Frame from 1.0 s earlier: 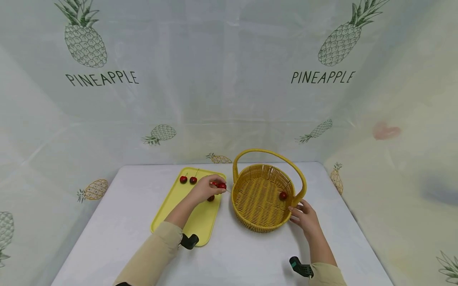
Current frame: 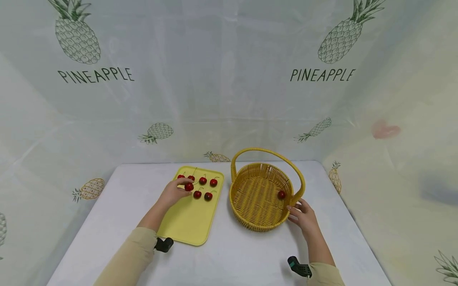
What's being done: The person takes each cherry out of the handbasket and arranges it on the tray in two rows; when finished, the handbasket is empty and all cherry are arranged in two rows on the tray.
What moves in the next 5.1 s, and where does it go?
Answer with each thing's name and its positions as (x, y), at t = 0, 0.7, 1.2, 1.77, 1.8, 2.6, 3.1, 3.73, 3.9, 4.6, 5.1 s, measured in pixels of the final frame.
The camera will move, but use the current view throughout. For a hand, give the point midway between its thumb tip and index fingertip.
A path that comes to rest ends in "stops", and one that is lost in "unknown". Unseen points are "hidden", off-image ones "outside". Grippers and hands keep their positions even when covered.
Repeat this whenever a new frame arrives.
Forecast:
left hand: (191, 189) (182, 191) (183, 192) (184, 194) (184, 194) (185, 195) (184, 195) (184, 188) (190, 186) (232, 191) (255, 191)

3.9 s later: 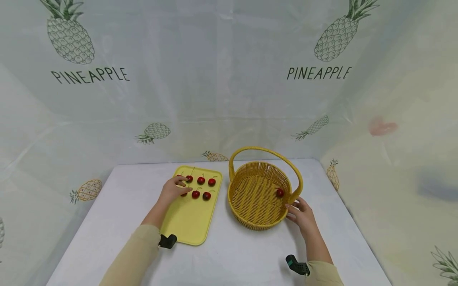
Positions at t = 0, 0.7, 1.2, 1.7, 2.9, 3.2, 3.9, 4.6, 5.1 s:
red cherry: (280, 193) (280, 193) (280, 193) (280, 193) (280, 193) (280, 193) (281, 193) (278, 192) (272, 187)
left hand: (188, 186) (230, 191) (253, 190) (269, 187) (287, 195) (286, 196) (284, 199) (283, 196) (277, 190)

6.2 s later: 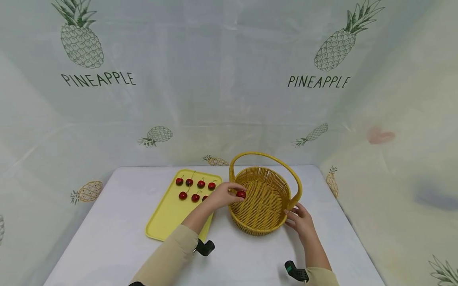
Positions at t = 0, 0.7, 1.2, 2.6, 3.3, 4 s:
red cherry: (241, 195) (213, 200) (197, 199) (170, 191) stops
left hand: (247, 198) (219, 204) (203, 203) (170, 193) stops

